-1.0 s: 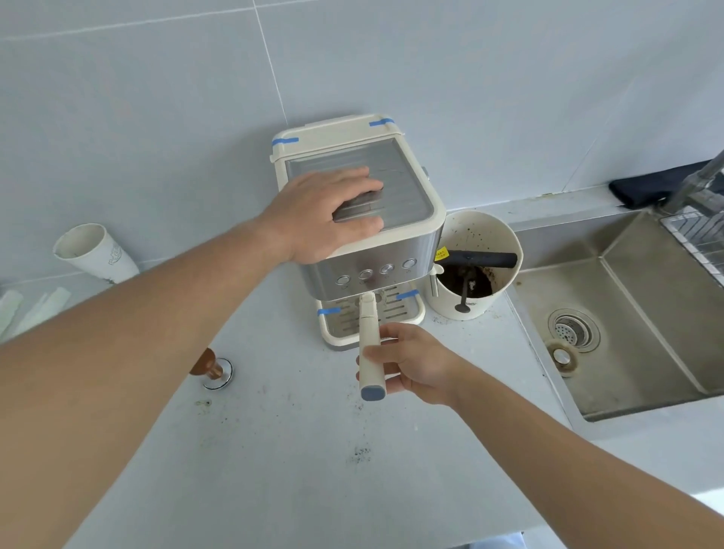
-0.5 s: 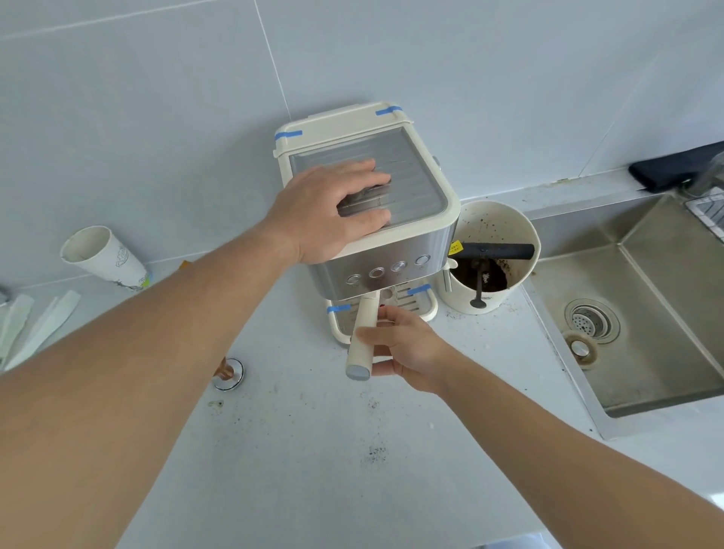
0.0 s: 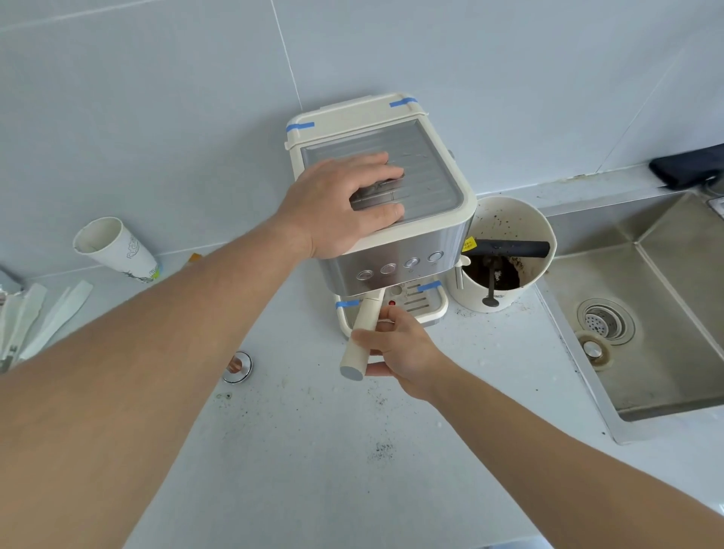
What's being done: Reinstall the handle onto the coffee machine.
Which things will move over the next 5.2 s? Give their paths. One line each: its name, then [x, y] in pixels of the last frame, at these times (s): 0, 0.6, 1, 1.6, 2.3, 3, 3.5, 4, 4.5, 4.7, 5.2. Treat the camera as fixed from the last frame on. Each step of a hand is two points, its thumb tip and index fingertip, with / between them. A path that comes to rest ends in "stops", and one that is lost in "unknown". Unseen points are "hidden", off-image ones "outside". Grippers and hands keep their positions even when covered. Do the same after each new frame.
cream portafilter handle: [362, 334] [309, 311] [327, 324] [322, 321] [300, 296] [326, 322] [350, 328] [373, 332] [391, 332] [402, 331] [403, 331]
left hand: [400, 203]/[403, 166] [399, 203]/[403, 167] [400, 202]/[403, 167] [402, 203]/[403, 167] [402, 202]/[405, 167] [403, 202]/[404, 167] [403, 202]/[404, 167] [409, 195]/[401, 164] [420, 195]/[401, 166] stops
right hand: [351, 334]/[362, 315] [297, 303]/[319, 289] [307, 330]/[325, 300] [295, 320]/[321, 293] [276, 286]/[298, 285] [295, 325]/[318, 302] [321, 341]/[337, 316] [349, 338]/[358, 321] [376, 349]/[374, 330] [386, 352]/[382, 333] [383, 349]/[379, 331]

